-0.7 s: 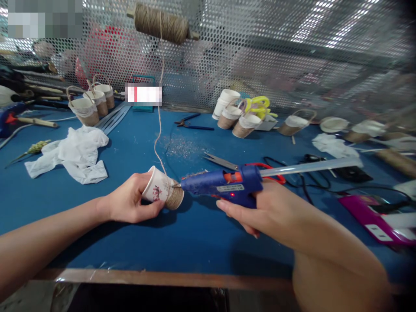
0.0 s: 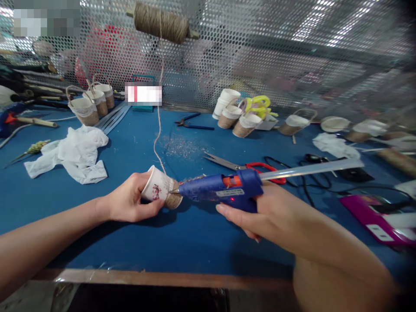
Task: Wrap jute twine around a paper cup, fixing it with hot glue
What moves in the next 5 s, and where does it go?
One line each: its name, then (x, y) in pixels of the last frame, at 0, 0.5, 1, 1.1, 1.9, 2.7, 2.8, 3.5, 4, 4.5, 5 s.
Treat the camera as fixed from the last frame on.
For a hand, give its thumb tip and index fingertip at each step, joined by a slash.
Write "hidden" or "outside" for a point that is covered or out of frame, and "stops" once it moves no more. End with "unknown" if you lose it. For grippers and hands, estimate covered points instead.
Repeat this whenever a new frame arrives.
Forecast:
blue hot glue gun: (227, 189) (221, 176) (224, 177) (223, 176) (223, 178) (226, 186) (225, 188) (224, 186) (224, 186) (222, 176) (216, 172)
left hand: (162, 201)/(163, 207) (163, 203)/(155, 211) (163, 205)/(156, 215) (162, 205)/(157, 216) (162, 206)/(158, 216) (162, 201)/(163, 206) (163, 201)/(165, 204) (164, 199)/(166, 200) (164, 199)/(166, 199) (161, 199)/(157, 205) (163, 201)/(154, 210)
right hand: (213, 207)/(249, 226) (213, 197)/(236, 210) (216, 199)/(238, 213) (216, 198)/(236, 212) (215, 200)/(236, 214) (214, 205)/(254, 230) (213, 206)/(250, 229) (212, 204)/(245, 224) (213, 206)/(245, 225) (214, 199)/(230, 209) (208, 191)/(227, 207)

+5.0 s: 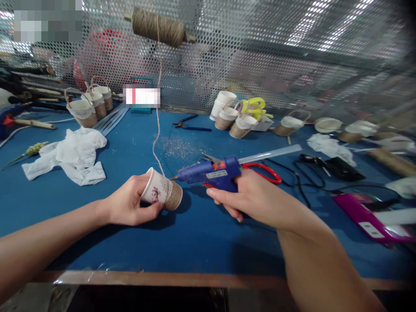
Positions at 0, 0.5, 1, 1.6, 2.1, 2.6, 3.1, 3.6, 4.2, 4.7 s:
paper cup partly wrapped in twine: (162, 191) (164, 191) (166, 194) (166, 190) (169, 200) (170, 206) (170, 208) (168, 201) (158, 177) (156, 172)
blue hot glue gun: (213, 172) (223, 148) (211, 145) (215, 149) stops
jute twine strand: (159, 132) (159, 132) (159, 132) (171, 115) (178, 120) (170, 124) (167, 128) (162, 123) (153, 122) (153, 122)
left hand: (161, 201)/(153, 211) (163, 205)/(162, 213) (164, 211)/(167, 218) (167, 205)/(165, 206) (168, 218)/(166, 219) (167, 223)/(163, 232) (165, 227)/(161, 239) (165, 218)/(162, 223) (162, 186)/(165, 181) (159, 177)/(161, 171)
right hand: (206, 191)/(224, 207) (213, 159)/(214, 162) (210, 143)/(210, 141) (182, 159)/(175, 166) (185, 165)/(185, 164) (178, 169)/(177, 169) (171, 179)/(172, 179) (172, 168)/(170, 172) (169, 185)/(169, 167) (171, 187)/(169, 160)

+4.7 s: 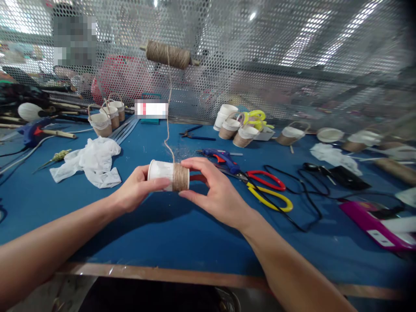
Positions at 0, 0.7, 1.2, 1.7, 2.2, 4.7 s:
paper cup partly wrapped in twine: (169, 177) (174, 187) (173, 190) (170, 194) (169, 189) (172, 189)
blue hot glue gun: (222, 158) (222, 158) (222, 158) (222, 158) (221, 149) (226, 194)
left hand: (172, 181)/(173, 176) (175, 193)/(173, 198) (176, 187)/(177, 189) (177, 185)/(172, 194) (173, 178)/(171, 188) (175, 180)/(175, 193)
right hand: (182, 191)/(181, 166) (183, 180)/(180, 175) (202, 156)/(200, 157) (219, 147)/(221, 151) (220, 155)/(221, 154) (222, 207)/(244, 237)

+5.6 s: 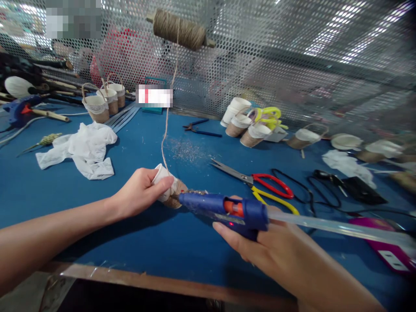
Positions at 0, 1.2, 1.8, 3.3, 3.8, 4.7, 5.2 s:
blue hot glue gun: (229, 211) (233, 197) (232, 191) (233, 190) (235, 194) (233, 202) (234, 199)
left hand: (174, 180)/(174, 191) (172, 183)/(167, 198) (170, 185)/(161, 201) (170, 186)/(157, 200) (171, 185)/(161, 201) (173, 182)/(169, 196) (173, 183)/(170, 196)
right hand: (221, 217)/(223, 225) (222, 215)/(259, 252) (217, 203)/(240, 230) (217, 206)/(233, 221) (218, 209)/(234, 226) (217, 219)/(237, 236) (217, 214)/(233, 229)

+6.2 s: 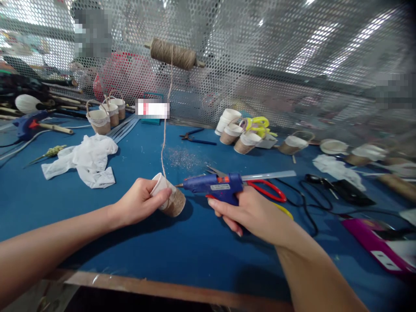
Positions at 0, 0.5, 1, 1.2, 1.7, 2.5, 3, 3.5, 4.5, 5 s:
paper cup partly wrapped in twine: (168, 195) (167, 192) (169, 193) (170, 196) (173, 199) (177, 206) (175, 205) (176, 206) (167, 183) (163, 183)
blue hot glue gun: (218, 185) (233, 154) (221, 154) (230, 163) stops
jute twine strand: (165, 134) (165, 134) (165, 134) (165, 134) (194, 126) (189, 134) (189, 135) (185, 134) (165, 126) (165, 126)
left hand: (170, 190)/(158, 205) (168, 187)/(160, 201) (170, 188)/(161, 202) (171, 190)/(160, 204) (179, 189)/(179, 198) (177, 201)/(181, 209) (174, 203)/(178, 214) (173, 206)/(170, 220) (168, 173)/(170, 183) (167, 179)/(168, 178)
right hand: (209, 201)/(221, 215) (224, 159)/(222, 162) (203, 153)/(201, 154) (165, 161)/(161, 169) (194, 166)/(192, 170) (187, 172)/(189, 179) (186, 172)/(187, 180) (181, 177)/(182, 186) (177, 177)/(174, 176) (175, 187)/(174, 171)

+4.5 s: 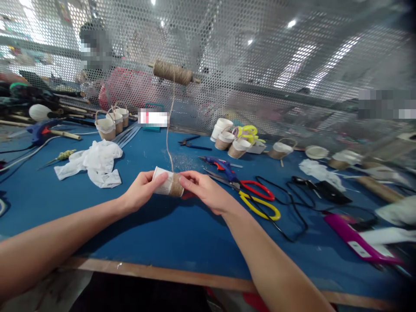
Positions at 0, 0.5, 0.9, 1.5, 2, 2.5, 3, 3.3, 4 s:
paper cup partly wrapped in twine: (168, 183) (165, 183) (170, 191) (173, 196) (176, 200) (184, 229) (174, 198) (174, 198) (176, 191)
blue hot glue gun: (221, 165) (221, 165) (221, 165) (221, 165) (221, 165) (221, 165) (221, 165) (221, 165) (235, 144)
jute twine strand: (168, 134) (168, 134) (168, 134) (177, 140) (173, 132) (169, 155) (172, 137) stops
left hand: (170, 173)/(172, 183) (169, 179)/(170, 178) (176, 193)/(174, 190) (178, 205)/(178, 199) (186, 211)/(186, 207) (187, 239)/(190, 231) (183, 201)/(180, 198) (178, 191)/(181, 197) (176, 195)/(181, 196)
right hand: (178, 178)/(175, 178) (176, 186)/(174, 172) (183, 172)/(177, 173) (178, 152)/(175, 160) (168, 116)/(167, 117) (166, 187)/(163, 188) (189, 161)/(187, 162) (239, 148)/(233, 157) (228, 162)/(228, 163)

